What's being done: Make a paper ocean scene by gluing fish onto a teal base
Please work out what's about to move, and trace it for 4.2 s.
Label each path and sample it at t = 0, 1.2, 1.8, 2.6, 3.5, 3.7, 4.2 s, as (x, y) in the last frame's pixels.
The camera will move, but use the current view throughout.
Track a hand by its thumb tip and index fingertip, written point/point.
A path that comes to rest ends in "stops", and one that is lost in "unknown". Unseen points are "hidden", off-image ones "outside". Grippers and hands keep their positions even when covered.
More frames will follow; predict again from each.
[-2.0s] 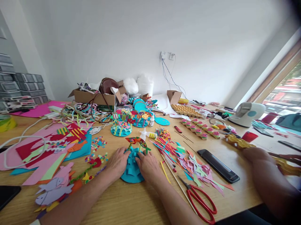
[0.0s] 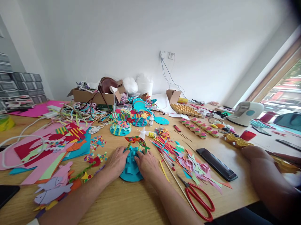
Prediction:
teal paper base with two colorful fish: (132, 164) (131, 166) (131, 166) (131, 166) (130, 164) (129, 162) (127, 159)
left hand: (124, 156)/(129, 152) (120, 158)/(127, 153) (122, 158)/(128, 153) (122, 158)/(129, 153) (123, 155)/(127, 152) (122, 154)/(126, 150) (120, 151)/(124, 148)
right hand: (135, 157)/(137, 156) (135, 158)/(136, 156) (136, 158)/(136, 156) (135, 158)/(136, 156) (134, 157)/(135, 154) (133, 154)/(134, 154) (132, 150)/(131, 151)

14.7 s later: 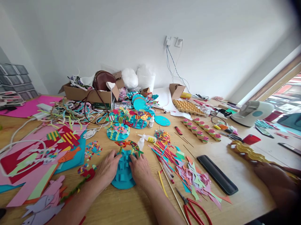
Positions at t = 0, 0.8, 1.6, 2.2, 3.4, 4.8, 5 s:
right hand: (131, 162)/(129, 158) (130, 162)/(128, 158) (130, 164)/(128, 158) (130, 164)/(128, 157) (131, 162)/(129, 158) (130, 172)/(127, 170) (126, 171)/(123, 166)

